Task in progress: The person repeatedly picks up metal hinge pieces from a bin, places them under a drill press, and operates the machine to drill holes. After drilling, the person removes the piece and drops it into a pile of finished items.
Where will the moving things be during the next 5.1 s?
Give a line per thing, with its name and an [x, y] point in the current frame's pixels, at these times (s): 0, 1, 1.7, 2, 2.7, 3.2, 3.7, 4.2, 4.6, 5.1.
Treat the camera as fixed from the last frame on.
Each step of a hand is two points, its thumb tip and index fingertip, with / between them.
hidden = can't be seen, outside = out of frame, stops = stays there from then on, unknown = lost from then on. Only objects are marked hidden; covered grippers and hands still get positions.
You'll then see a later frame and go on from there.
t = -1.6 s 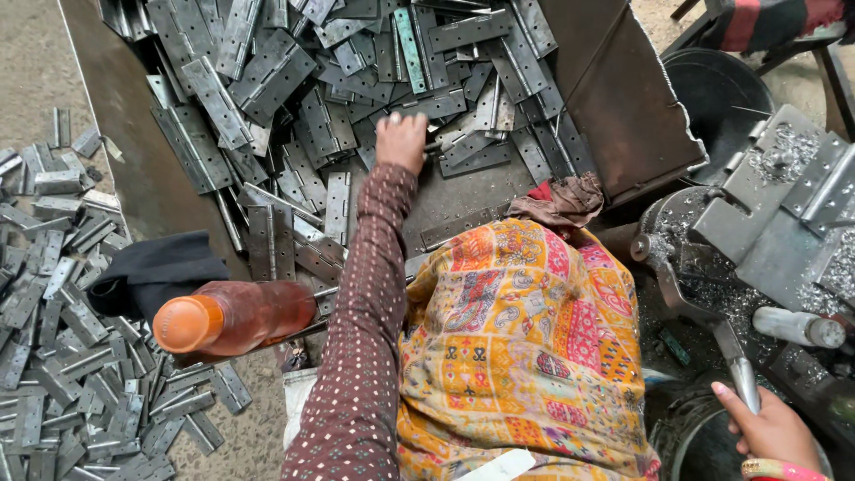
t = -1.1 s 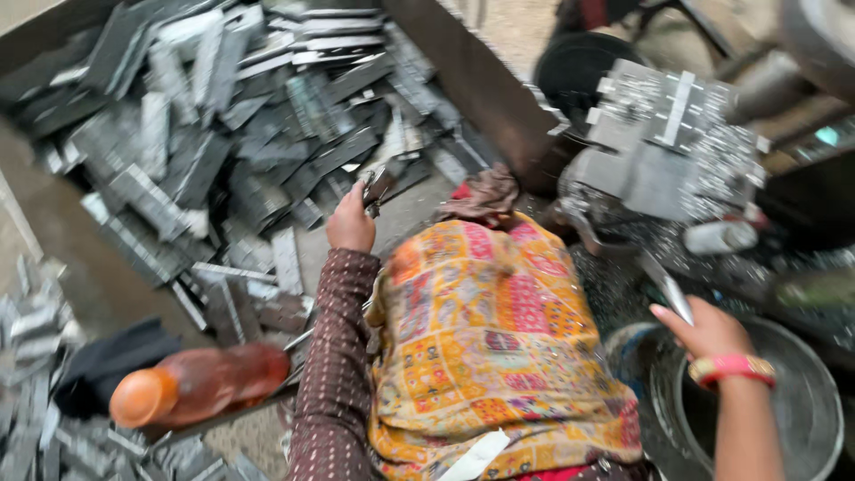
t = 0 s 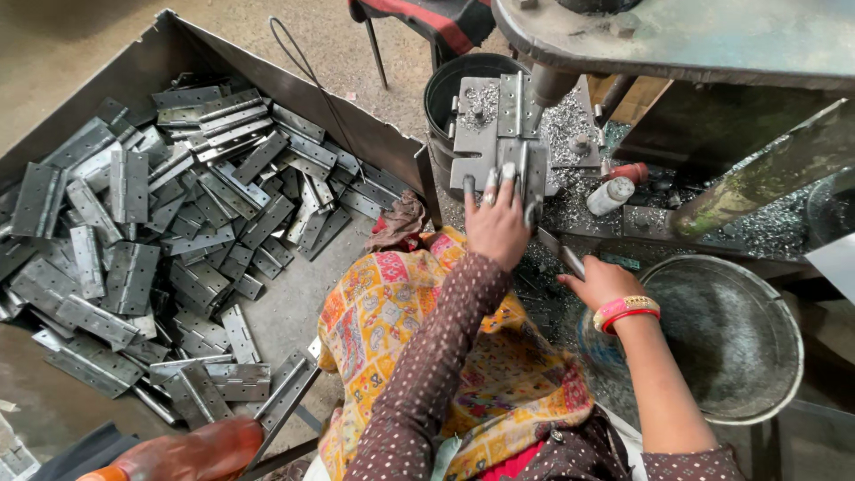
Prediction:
drill press feed lever: [570, 261] [559, 280] [555, 280] [564, 262] [572, 256] [574, 257] [574, 257] [560, 284] [569, 256] [563, 273]
steel butt hinge: [520, 104] [513, 82] hidden hidden hidden hidden hidden hidden hidden hidden
steel butt hinge: [522, 168] [513, 140] [514, 121] [511, 118] [522, 163] [540, 148] [517, 177] [517, 162] [516, 138] [513, 146]
left hand: [525, 208]/[513, 193] [508, 169]/[503, 162] [511, 170]/[511, 163] [507, 171]/[510, 163] [523, 216]/[519, 208] [539, 167]/[534, 167] [513, 207]/[503, 186] [509, 187]/[507, 172] [514, 170]/[510, 161] [509, 182]/[507, 174]
right hand: [559, 278]/[588, 276] [555, 293]/[577, 295] [555, 297]/[575, 301] [557, 283]/[585, 285] [582, 242]/[602, 237] [585, 240]/[611, 233] [585, 244]/[605, 237] [553, 297]/[576, 295] [566, 287]/[589, 277] [558, 290]/[581, 285]

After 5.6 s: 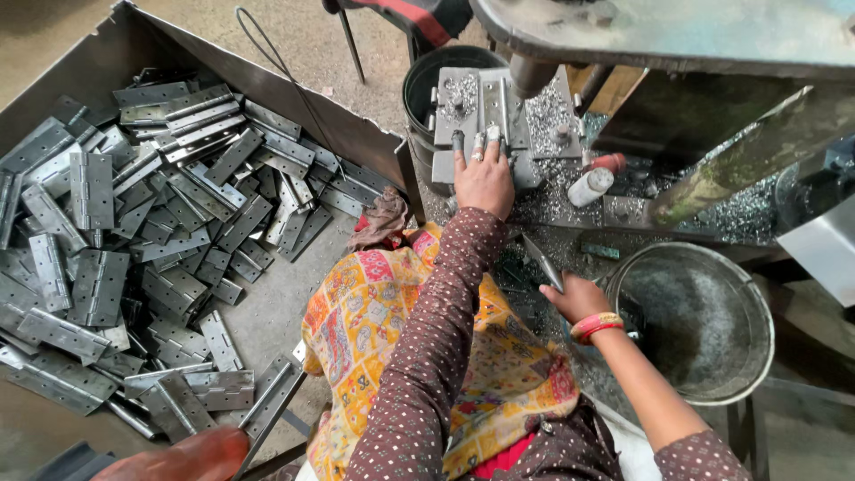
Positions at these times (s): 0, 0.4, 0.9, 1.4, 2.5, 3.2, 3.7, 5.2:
drill press feed lever: [548, 269] [548, 275] [560, 260] [569, 261] [551, 259] [556, 263] [555, 267] [547, 279]
steel butt hinge: [309, 232] [309, 232] [309, 232] [315, 224] [421, 178] [506, 153] [501, 165] [501, 106]
left hand: [501, 168]/[499, 159] [496, 150]/[496, 149] [392, 187]/[391, 171] [293, 233]/[285, 221] [377, 189]/[365, 167] [499, 184]/[494, 171] [498, 199]/[492, 190] [494, 148]/[493, 147]
right hand: [541, 288]/[560, 288] [542, 292]/[567, 289] [554, 276]/[579, 276] [564, 282]/[585, 285] [545, 275]/[571, 273] [546, 279]/[572, 279] [545, 279]/[572, 281] [542, 295]/[568, 304]

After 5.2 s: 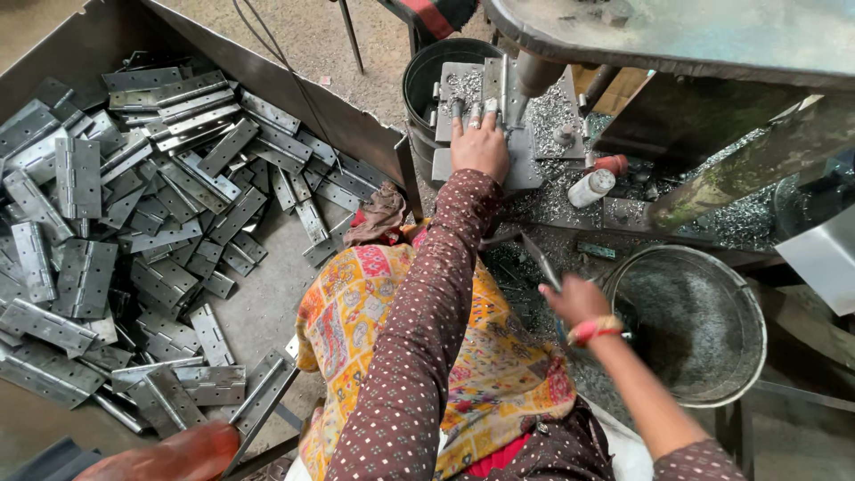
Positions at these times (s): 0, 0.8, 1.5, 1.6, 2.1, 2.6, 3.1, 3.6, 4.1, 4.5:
drill press feed lever: [546, 269] [564, 251] [564, 251] [562, 245] [543, 262] [544, 260] [544, 261] [552, 244] [548, 264] [559, 255]
steel butt hinge: [504, 92] [526, 183] [498, 157] [508, 153] [504, 139] [502, 116] [504, 103] [502, 98] [510, 90] [510, 90]
steel butt hinge: [311, 222] [311, 222] [311, 222] [311, 222] [311, 222] [311, 222] [311, 222] [311, 222] [311, 222] [285, 194]
left hand: [498, 134]/[496, 134] [524, 202]/[518, 196] [500, 197]/[486, 166] [509, 193]/[501, 168] [494, 178]/[493, 163] [494, 158]/[490, 147] [503, 151]/[501, 148] [497, 155]/[497, 155] [490, 157]/[492, 144] [308, 209]/[295, 202]
right hand: [540, 285]/[566, 294] [581, 226]/[603, 217] [573, 230]/[594, 221] [572, 230]/[590, 222] [536, 287]/[558, 280] [538, 285]/[565, 291] [539, 282]/[566, 276] [546, 274]/[572, 270] [539, 282]/[567, 287] [555, 275]/[585, 281]

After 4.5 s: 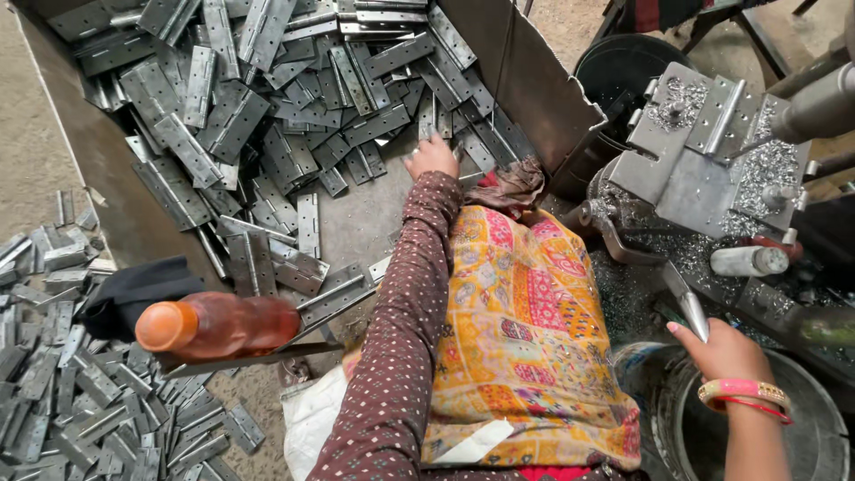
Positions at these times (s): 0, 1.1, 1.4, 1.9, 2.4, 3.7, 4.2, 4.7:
drill press feed lever: [689, 307] [700, 305] [697, 305] [702, 308] [735, 324] [734, 328] [707, 305] [694, 312]
steel butt hinge: [433, 123] [701, 163] [700, 179] [699, 180] [751, 273] [708, 196] [717, 194] [722, 175]
left hand: [445, 146]/[436, 134] [666, 180]/[697, 149] [648, 192]/[673, 165] [644, 199]/[674, 161] [689, 287]/[710, 263] [683, 226]/[665, 183] [711, 240]/[701, 203] [700, 209]/[704, 181]
right hand: [674, 324]/[701, 345] [679, 317]/[706, 331] [679, 319]/[703, 334] [681, 319]/[708, 333] [752, 314]/[744, 298] [750, 316]/[745, 291] [681, 318]/[712, 316] [671, 325]/[696, 332]

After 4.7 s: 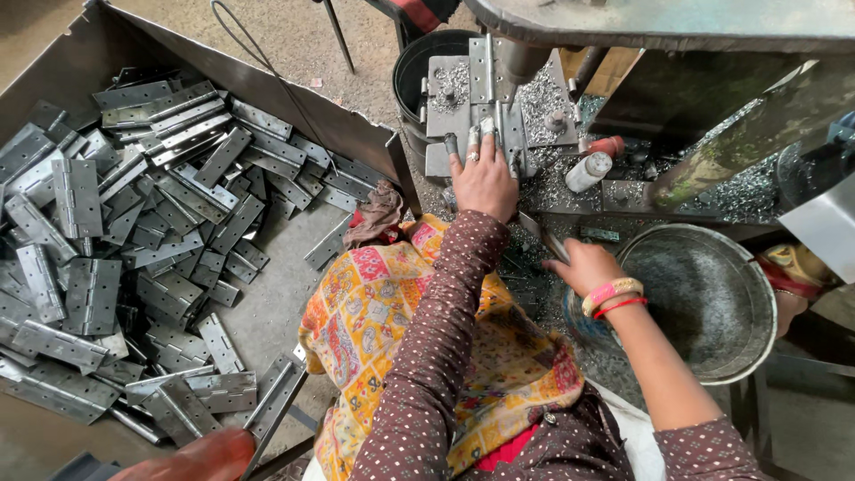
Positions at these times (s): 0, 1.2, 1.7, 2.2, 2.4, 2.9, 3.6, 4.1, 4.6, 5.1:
steel butt hinge: [500, 135] [497, 114] [497, 115] [500, 100] [496, 88] [495, 82] [549, 147] [483, 128] [500, 135] [498, 134]
left hand: [499, 167]/[494, 144] [494, 162]/[490, 152] [495, 157]/[491, 146] [498, 155]/[497, 151] [494, 140]/[494, 142] [492, 125]/[490, 129] [527, 170]/[513, 169] [455, 150]/[449, 117] [493, 171]/[490, 156] [493, 168]/[489, 156]
right hand: [544, 265]/[568, 260] [549, 262]/[574, 260] [545, 265]/[570, 263] [542, 279]/[565, 280] [546, 263]/[573, 261] [547, 259]/[571, 261] [574, 221]/[598, 209] [568, 225]/[591, 212] [552, 247]/[577, 230] [550, 274]/[575, 260]

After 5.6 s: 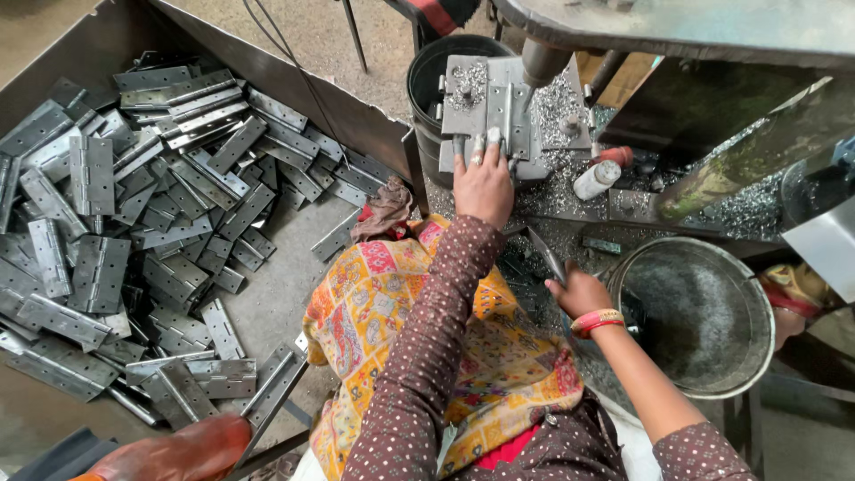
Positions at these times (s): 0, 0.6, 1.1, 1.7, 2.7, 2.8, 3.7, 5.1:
steel butt hinge: [508, 119] [512, 96] [505, 99] [505, 90] [505, 90] [505, 90] [505, 90] hidden
steel butt hinge: [337, 237] [337, 237] [337, 237] [338, 234] [410, 165] [475, 169] [507, 143] [507, 108]
left hand: [501, 170]/[498, 164] [508, 157]/[506, 148] [503, 157]/[505, 158] [325, 247]/[331, 222] [389, 191]/[379, 171] [452, 179]/[446, 160] [504, 187]/[500, 177] [506, 162]/[506, 161]
right hand: [547, 283]/[566, 279] [545, 281]/[564, 280] [553, 288]/[574, 289] [561, 277]/[586, 275] [556, 276]/[579, 274] [553, 276]/[576, 275] [548, 279]/[570, 280] [544, 284]/[565, 281]

